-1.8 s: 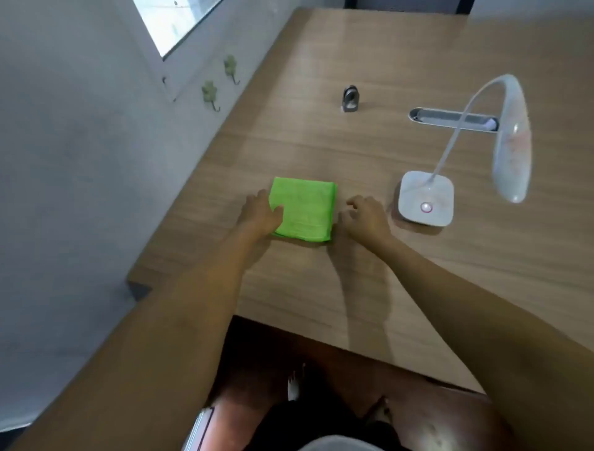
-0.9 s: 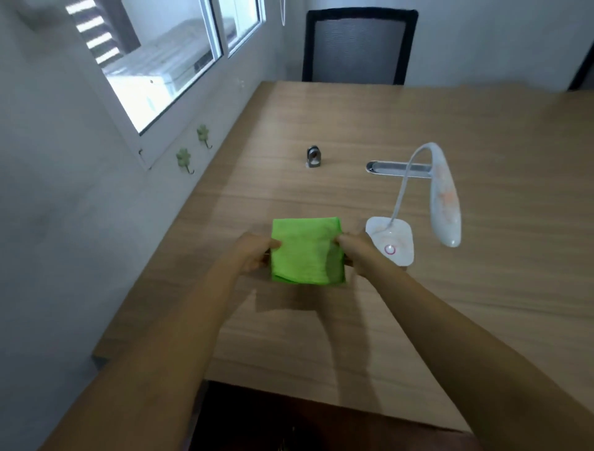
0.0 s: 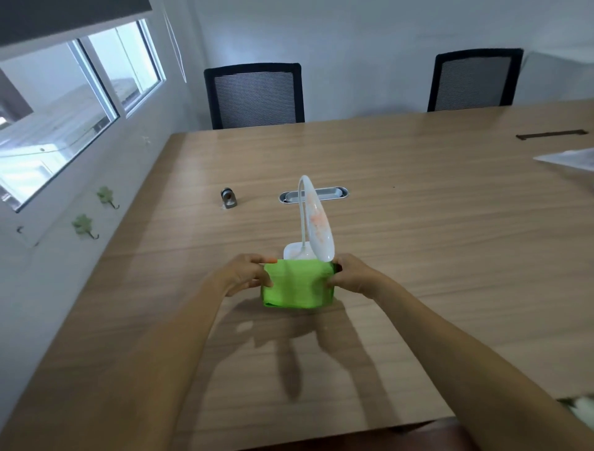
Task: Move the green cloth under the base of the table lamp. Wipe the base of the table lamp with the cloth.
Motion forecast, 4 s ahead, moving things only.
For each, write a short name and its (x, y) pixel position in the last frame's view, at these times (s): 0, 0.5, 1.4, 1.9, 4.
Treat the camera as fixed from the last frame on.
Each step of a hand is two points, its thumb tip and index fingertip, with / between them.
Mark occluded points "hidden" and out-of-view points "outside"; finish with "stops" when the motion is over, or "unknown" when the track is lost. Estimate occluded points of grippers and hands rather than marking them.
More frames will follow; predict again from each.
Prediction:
green cloth: (298, 284) (309, 284) (316, 247) (321, 288) (308, 282)
left hand: (270, 286)/(280, 264) (283, 287)/(283, 285) (297, 280)/(290, 251) (293, 283)/(289, 248) (293, 282)/(288, 247)
right hand: (332, 285)/(324, 281) (330, 266)/(323, 269) (332, 254)/(329, 240) (342, 284)/(317, 279) (323, 291)/(306, 282)

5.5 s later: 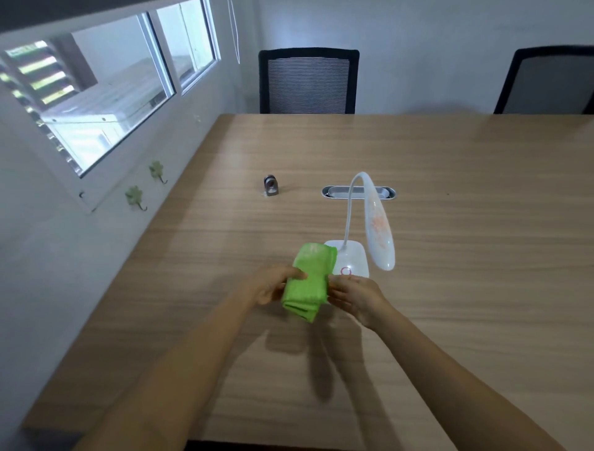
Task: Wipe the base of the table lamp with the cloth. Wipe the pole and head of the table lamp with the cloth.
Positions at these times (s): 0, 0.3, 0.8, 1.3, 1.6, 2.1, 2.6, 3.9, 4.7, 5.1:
green cloth: (310, 280) (297, 247) (327, 244) (325, 241) (325, 273) (325, 264) (334, 253) (268, 267) (289, 271) (330, 289)
left hand: (306, 279)/(309, 279) (296, 247)/(292, 243) (319, 267)/(326, 250) (311, 257)/(323, 242) (306, 289)/(318, 286) (310, 273)/(326, 268) (311, 271)/(317, 258) (262, 256)/(260, 258) (271, 244)/(273, 246) (316, 255)/(318, 256)
right hand: (329, 277)/(328, 278) (357, 295)/(352, 267) (358, 290)/(350, 263) (364, 289)/(352, 265) (367, 286)/(352, 266) (369, 285)/(354, 271) (364, 287)/(351, 272) (341, 272)/(338, 258) (299, 279)/(300, 279) (330, 287)/(325, 276)

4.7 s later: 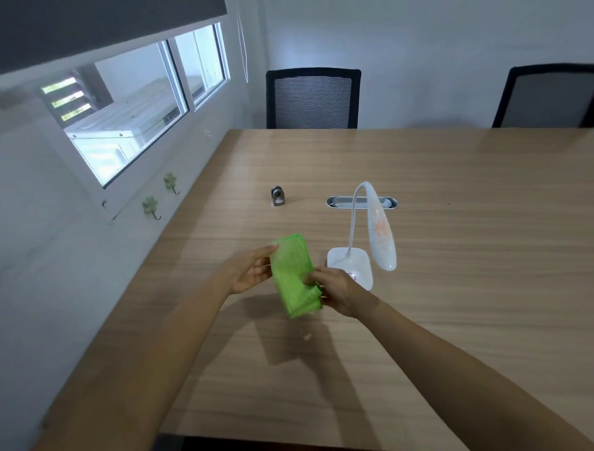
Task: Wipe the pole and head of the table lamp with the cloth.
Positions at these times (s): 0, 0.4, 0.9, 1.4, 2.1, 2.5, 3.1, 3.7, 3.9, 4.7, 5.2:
green cloth: (296, 275) (335, 292) (443, 200) (377, 226) (379, 251) (383, 249) (384, 271) (397, 316) (383, 258) (372, 231) (365, 232)
left hand: (280, 250)/(281, 252) (321, 260)/(324, 261) (376, 173)/(370, 173) (376, 183)/(375, 185) (378, 189)/(376, 190) (378, 193)/(377, 192) (378, 195)/(378, 194) stops
right hand: (306, 283)/(307, 283) (335, 290)/(330, 280) (459, 218)/(443, 192) (416, 235)/(377, 221) (409, 267)/(375, 254) (410, 255)/(376, 246) (400, 280)/(366, 274) (417, 322)/(382, 311) (406, 258)/(373, 249) (385, 246)/(365, 236) (389, 238)/(373, 216)

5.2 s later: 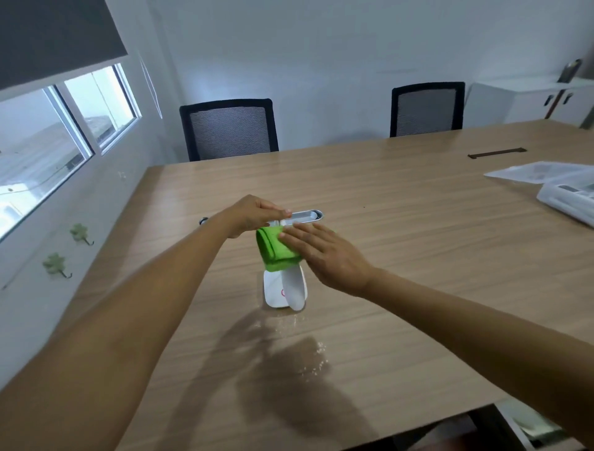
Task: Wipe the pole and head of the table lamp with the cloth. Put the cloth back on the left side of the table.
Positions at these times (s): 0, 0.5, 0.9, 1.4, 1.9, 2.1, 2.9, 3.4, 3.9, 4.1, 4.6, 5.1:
green cloth: (280, 247) (283, 243) (280, 267) (282, 272) (288, 256) (291, 301) (279, 257) (281, 247) (281, 245) (291, 285) (319, 255) (324, 212)
left hand: (290, 214)/(289, 213) (290, 214)/(289, 214) (289, 214)/(289, 215) (291, 215)/(290, 216) (292, 215)/(290, 217) (290, 215)/(289, 215) (290, 216)/(290, 216) (289, 216)/(288, 215) (289, 218)/(286, 216) (290, 219)/(287, 219) (288, 210)/(285, 211) (294, 201)/(304, 185)
right hand: (303, 248)/(285, 232) (301, 250)/(286, 240) (298, 282)/(279, 268) (292, 294)/(274, 272) (294, 282)/(280, 256) (308, 318)/(283, 302) (294, 274)/(276, 258) (301, 250)/(279, 247) (300, 248)/(281, 245) (312, 291)/(289, 288) (343, 240)/(329, 232) (334, 200)/(322, 195)

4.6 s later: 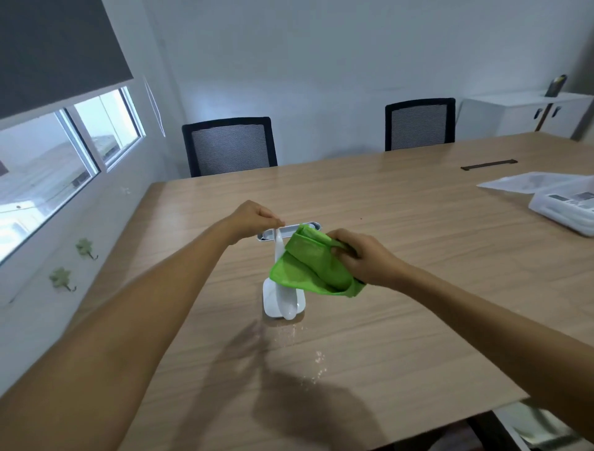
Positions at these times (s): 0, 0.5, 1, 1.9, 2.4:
green cloth: (316, 264) (319, 223) (250, 196) (115, 322) (138, 353)
left hand: (285, 222)/(283, 223) (290, 213)/(300, 198) (218, 188)/(218, 186) (86, 336)/(80, 336) (111, 362)/(103, 369)
right hand: (338, 249)/(324, 242) (329, 212)/(317, 207) (277, 183)/(270, 184) (146, 315)/(150, 307) (158, 347)/(167, 342)

